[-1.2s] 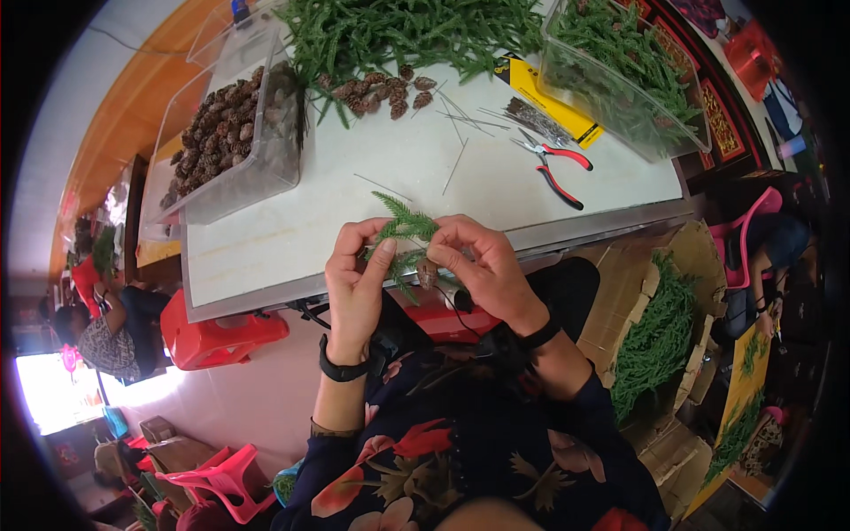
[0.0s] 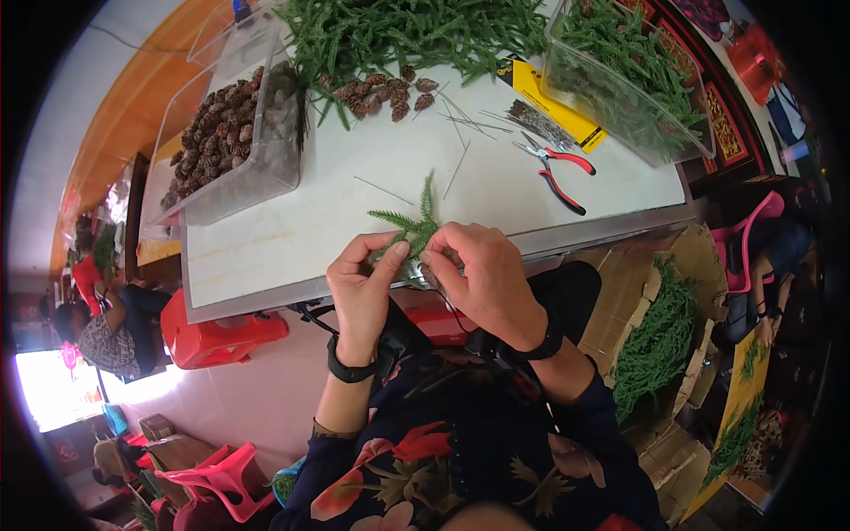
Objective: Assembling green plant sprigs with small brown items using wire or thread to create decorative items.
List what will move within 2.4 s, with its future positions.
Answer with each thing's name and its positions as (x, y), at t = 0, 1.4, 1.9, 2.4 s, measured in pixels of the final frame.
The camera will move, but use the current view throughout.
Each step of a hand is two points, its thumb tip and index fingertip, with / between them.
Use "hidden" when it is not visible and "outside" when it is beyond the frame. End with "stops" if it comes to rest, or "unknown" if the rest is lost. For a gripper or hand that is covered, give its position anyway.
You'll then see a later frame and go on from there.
green sprig bunch with small pine cone: (418, 232) (428, 251) (434, 255) (439, 258)
left hand: (400, 246)/(398, 236) (414, 260)/(420, 255) (426, 271)/(426, 269) (435, 272)/(427, 265)
right hand: (433, 255)/(442, 252) (440, 275)/(439, 260) (443, 280)/(446, 264) (442, 291)/(457, 263)

